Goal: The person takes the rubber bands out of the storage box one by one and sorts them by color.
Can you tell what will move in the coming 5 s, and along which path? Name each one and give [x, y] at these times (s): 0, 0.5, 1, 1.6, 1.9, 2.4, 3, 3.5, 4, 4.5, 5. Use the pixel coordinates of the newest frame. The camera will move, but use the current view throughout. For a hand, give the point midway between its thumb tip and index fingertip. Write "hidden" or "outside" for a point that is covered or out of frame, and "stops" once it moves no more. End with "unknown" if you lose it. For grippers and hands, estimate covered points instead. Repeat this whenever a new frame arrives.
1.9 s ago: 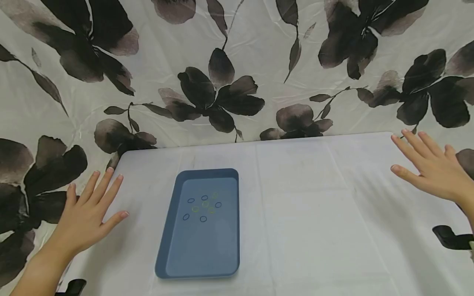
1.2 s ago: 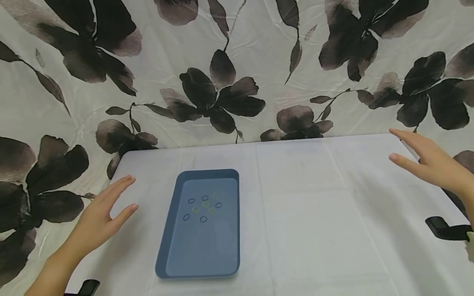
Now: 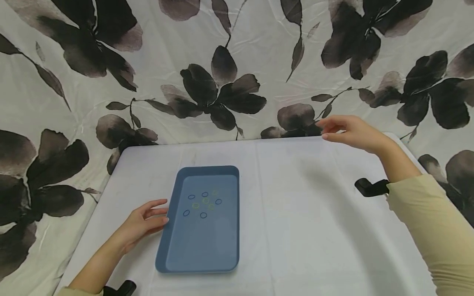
right hand: [311, 133] [283, 140] [256, 147] [230, 164] [221, 170] [208, 179] [204, 184] [208, 187] [209, 194] [206, 194] [204, 190]

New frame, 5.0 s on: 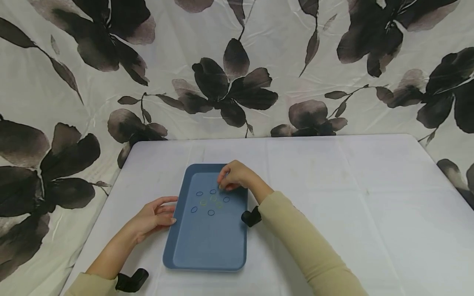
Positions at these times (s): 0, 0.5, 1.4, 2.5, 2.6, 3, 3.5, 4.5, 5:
yellow rubber band: [219, 188] [220, 182] [233, 175] [258, 177] [259, 178] [261, 183] stops
right hand: [213, 185] [213, 178] [227, 171] [252, 175] [253, 176] [254, 180] [255, 182] [251, 172] [240, 170]

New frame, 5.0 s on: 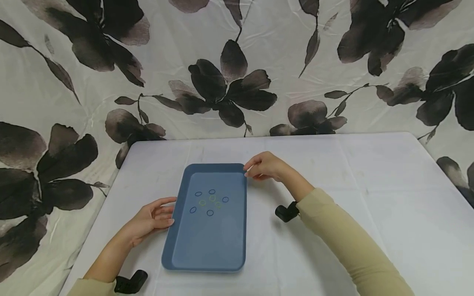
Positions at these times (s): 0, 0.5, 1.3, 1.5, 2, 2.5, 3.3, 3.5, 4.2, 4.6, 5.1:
blue rubber band: [225, 200] [225, 200] [225, 200] [225, 200] [224, 202] [224, 202] [229, 203] [232, 201] [247, 196] [256, 194] [260, 202]
right hand: [238, 172] [224, 178] [219, 195] [219, 198] [219, 203] [220, 202] [224, 201] [227, 198] [241, 192] [251, 193] [255, 200]

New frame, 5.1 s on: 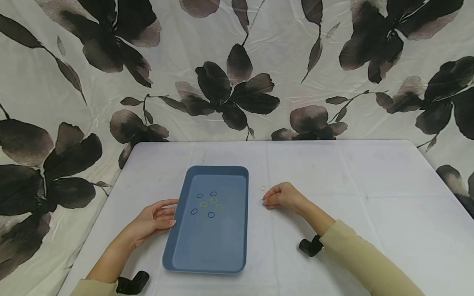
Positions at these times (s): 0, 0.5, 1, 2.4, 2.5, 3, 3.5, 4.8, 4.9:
right hand: [257, 201] [258, 203] [261, 200] [228, 182] [226, 182] [216, 187] [214, 194] [214, 204] [213, 205]

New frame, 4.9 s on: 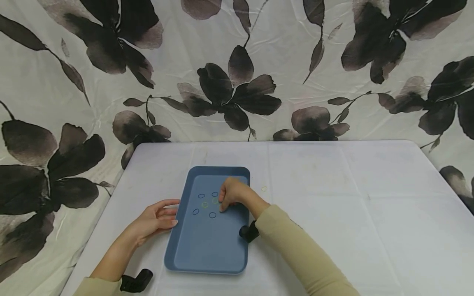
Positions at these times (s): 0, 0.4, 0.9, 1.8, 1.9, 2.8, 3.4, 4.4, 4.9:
yellow rubber band: [220, 207] [221, 208] [220, 208] [225, 197] [226, 196] [240, 186] [255, 180] [272, 188] [274, 189]
right hand: [215, 205] [216, 208] [216, 208] [219, 195] [220, 194] [235, 184] [250, 181] [267, 187] [267, 188]

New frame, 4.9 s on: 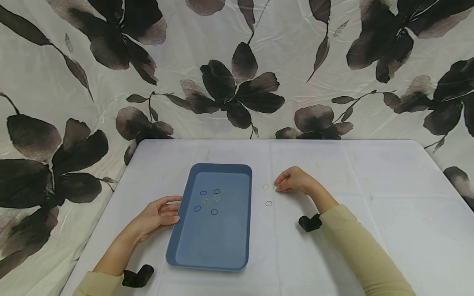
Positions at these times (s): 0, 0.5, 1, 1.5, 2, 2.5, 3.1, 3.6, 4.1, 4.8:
right hand: [269, 187] [272, 186] [272, 180] [262, 173] [247, 170] [233, 172] [216, 178] [209, 185] [211, 188] [211, 190]

